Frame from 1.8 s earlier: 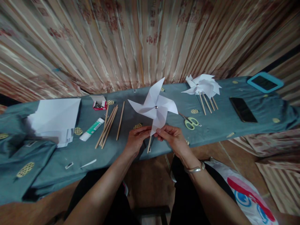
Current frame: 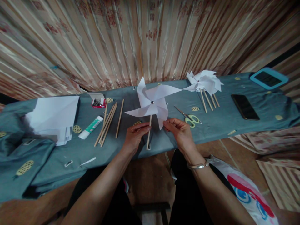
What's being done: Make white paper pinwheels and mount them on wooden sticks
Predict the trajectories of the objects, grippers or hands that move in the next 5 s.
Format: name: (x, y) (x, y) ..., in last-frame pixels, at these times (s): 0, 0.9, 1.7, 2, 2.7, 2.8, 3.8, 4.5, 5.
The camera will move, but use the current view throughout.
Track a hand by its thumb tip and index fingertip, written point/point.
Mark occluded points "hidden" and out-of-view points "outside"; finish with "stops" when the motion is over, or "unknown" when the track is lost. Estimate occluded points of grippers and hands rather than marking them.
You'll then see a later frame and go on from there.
white paper pinwheel on a wooden stick: (152, 103) (160, 106) (161, 106) (161, 105) (162, 102) (162, 103) (155, 100) stops
left hand: (154, 127)/(149, 124) (156, 130)/(153, 126) (158, 131)/(153, 126) (158, 131)/(154, 126) (159, 131)/(155, 127) (158, 131)/(155, 126) (154, 130)/(150, 126) stops
right hand: (162, 122)/(165, 126) (174, 113)/(173, 116) (167, 118)/(166, 121) (166, 118)/(164, 121) (162, 119)/(162, 123) (161, 119)/(161, 124) (172, 115)/(172, 120) (157, 124)/(162, 132) (151, 127)/(153, 133)

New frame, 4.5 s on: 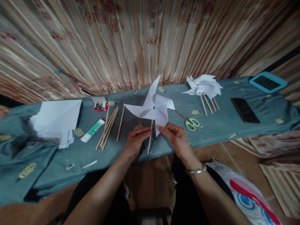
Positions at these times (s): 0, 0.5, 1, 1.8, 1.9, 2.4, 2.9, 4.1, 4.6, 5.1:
white paper pinwheel on a wooden stick: (155, 108) (156, 109) (148, 102) (177, 77) (184, 73) (197, 82) (196, 85) stops
left hand: (154, 132)/(151, 128) (155, 133)/(152, 129) (153, 127)/(150, 125) (152, 129)/(149, 126) (151, 130)/(149, 126) (144, 132)/(142, 128) (143, 134)/(142, 130) (115, 133)/(110, 120) (118, 135)/(115, 124) (129, 141)/(138, 138)
right hand: (158, 128)/(163, 136) (152, 130)/(154, 137) (148, 139)/(149, 141) (176, 115)/(177, 119) (183, 109)/(184, 113) (200, 106)/(201, 108) (197, 107)/(200, 109) (112, 114)/(110, 113) unknown

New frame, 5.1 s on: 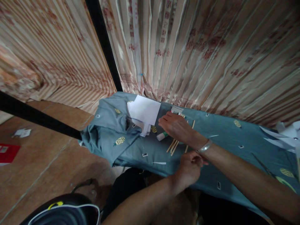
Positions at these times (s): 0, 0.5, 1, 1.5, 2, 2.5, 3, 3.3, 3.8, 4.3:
square sheet of white paper: (145, 110) (146, 109) (146, 110) (146, 108) (154, 102) (243, 131) (251, 179) (242, 172) (229, 164) (224, 160)
left hand: (198, 157)/(207, 160) (205, 163)/(213, 167) (208, 166)/(212, 168) (208, 166)/(214, 168) (208, 166)/(214, 162) (208, 168)/(213, 163) (220, 184)/(227, 168) (221, 177)/(220, 172) (214, 169)/(219, 156) (224, 192)/(228, 172)
right hand: (160, 124)/(161, 127) (156, 123)/(153, 124) (154, 123)/(153, 125) (154, 121)/(154, 123) (163, 99)/(163, 103) (278, 147)/(272, 142) (274, 215)/(253, 204) (264, 201)/(257, 193) (236, 163)/(231, 162) (231, 157)/(227, 157)

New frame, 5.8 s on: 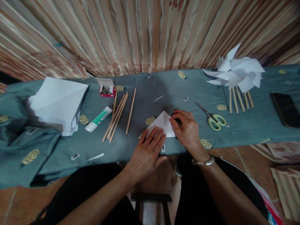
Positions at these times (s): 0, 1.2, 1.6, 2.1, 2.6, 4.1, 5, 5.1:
square sheet of white paper: (163, 126) (163, 125) (165, 126) (166, 127) (166, 128) (181, 122) (181, 118) (182, 119)
left hand: (167, 157)/(166, 136) (168, 157)/(166, 136) (165, 156)/(165, 137) (148, 159)/(150, 141) (141, 161)/(145, 145) (174, 143)/(189, 132) (168, 133)/(171, 122) (168, 133)/(170, 122)
right hand: (172, 119)/(170, 119) (167, 133)/(171, 117) (182, 133)/(189, 119) (193, 134)/(198, 121) (201, 132)/(198, 121) (187, 145)/(183, 140) (179, 137)/(171, 127) (179, 139)/(170, 128)

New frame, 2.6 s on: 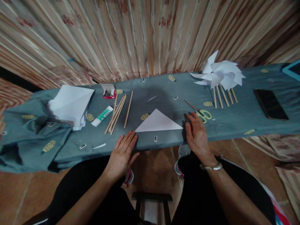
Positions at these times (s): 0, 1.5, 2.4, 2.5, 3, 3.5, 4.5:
square sheet of white paper: (157, 122) (168, 115) (171, 114) stops
left hand: (137, 151)/(139, 135) (163, 133)/(175, 123) (160, 126)/(163, 118) (160, 126)/(163, 118) (157, 124)/(156, 114) (155, 122)/(155, 112) (160, 125)/(161, 109)
right hand: (187, 124)/(186, 115) (174, 134)/(171, 131) (170, 130)/(162, 122) (169, 131)/(162, 122) (173, 137)/(165, 128) (189, 148)/(183, 140) (180, 125)/(179, 119)

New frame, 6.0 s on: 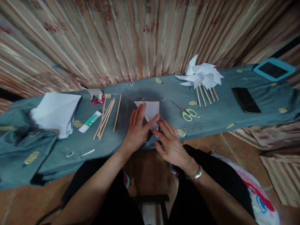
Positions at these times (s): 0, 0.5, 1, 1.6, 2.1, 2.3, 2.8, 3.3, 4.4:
square sheet of white paper: (151, 112) (151, 121) (150, 135) (147, 128) (147, 125) stops
left hand: (147, 126)/(158, 114) (143, 129)/(146, 131) (137, 144)/(143, 139) (135, 135)/(135, 137) (151, 145)/(151, 130) (151, 144)/(150, 128) (152, 143)/(150, 128) (153, 144)/(150, 127) (155, 146)/(150, 128)
right hand: (157, 141)/(152, 132) (164, 124)/(153, 118) (165, 138)/(159, 133) (159, 131)/(160, 133) (159, 128)/(160, 130) (159, 128)/(161, 130) (159, 125)/(161, 130) (159, 124)/(161, 130) (151, 136)/(147, 132)

